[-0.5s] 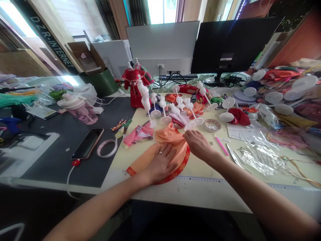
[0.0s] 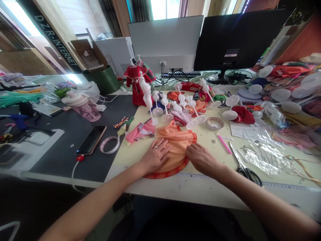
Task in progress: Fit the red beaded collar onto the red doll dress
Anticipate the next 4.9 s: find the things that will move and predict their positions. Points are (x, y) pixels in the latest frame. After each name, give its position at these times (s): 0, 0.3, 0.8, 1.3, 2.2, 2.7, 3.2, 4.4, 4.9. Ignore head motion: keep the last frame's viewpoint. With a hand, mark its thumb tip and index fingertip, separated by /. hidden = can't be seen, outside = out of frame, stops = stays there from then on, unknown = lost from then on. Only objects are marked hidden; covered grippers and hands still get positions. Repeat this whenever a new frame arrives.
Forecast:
orange doll skirt with red trim: (172, 150) (175, 148) (173, 142) (173, 142) (171, 143) (171, 143) (171, 143) (175, 146) (176, 141)
left hand: (170, 156)/(172, 147) (178, 175)/(173, 166) (164, 143)/(161, 146) (162, 144)/(160, 147) (161, 144)/(158, 147) (161, 144)/(159, 148) (161, 145)/(159, 149) (192, 166)/(190, 167) (187, 148)/(186, 146)
right hand: (192, 154)/(188, 158) (194, 154)/(191, 155) (178, 181)/(171, 171) (199, 168)/(198, 148) (166, 191)/(164, 171) (166, 183)/(160, 179) (166, 180)/(162, 182) (202, 152)/(202, 154) (198, 151)/(198, 154)

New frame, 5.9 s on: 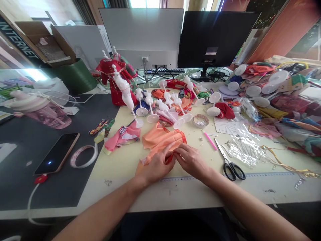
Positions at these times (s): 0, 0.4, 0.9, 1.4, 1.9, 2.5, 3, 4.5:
orange doll skirt with red trim: (162, 145) (163, 144) (164, 145) (164, 148) (165, 151) (165, 151) (162, 157) (156, 155)
left hand: (178, 158)/(174, 141) (172, 151)/(172, 141) (168, 150)/(168, 140) (174, 160)/(177, 148) (176, 166)/(181, 155) (174, 164)/(180, 156) (155, 139)/(159, 132) (138, 153)/(143, 148)
right hand: (176, 153)/(175, 156) (177, 152)/(175, 153) (175, 170)/(175, 174) (209, 142)/(205, 140) (206, 145)/(204, 144) (206, 142)/(204, 142) (190, 154)/(185, 154) (178, 183)/(169, 176)

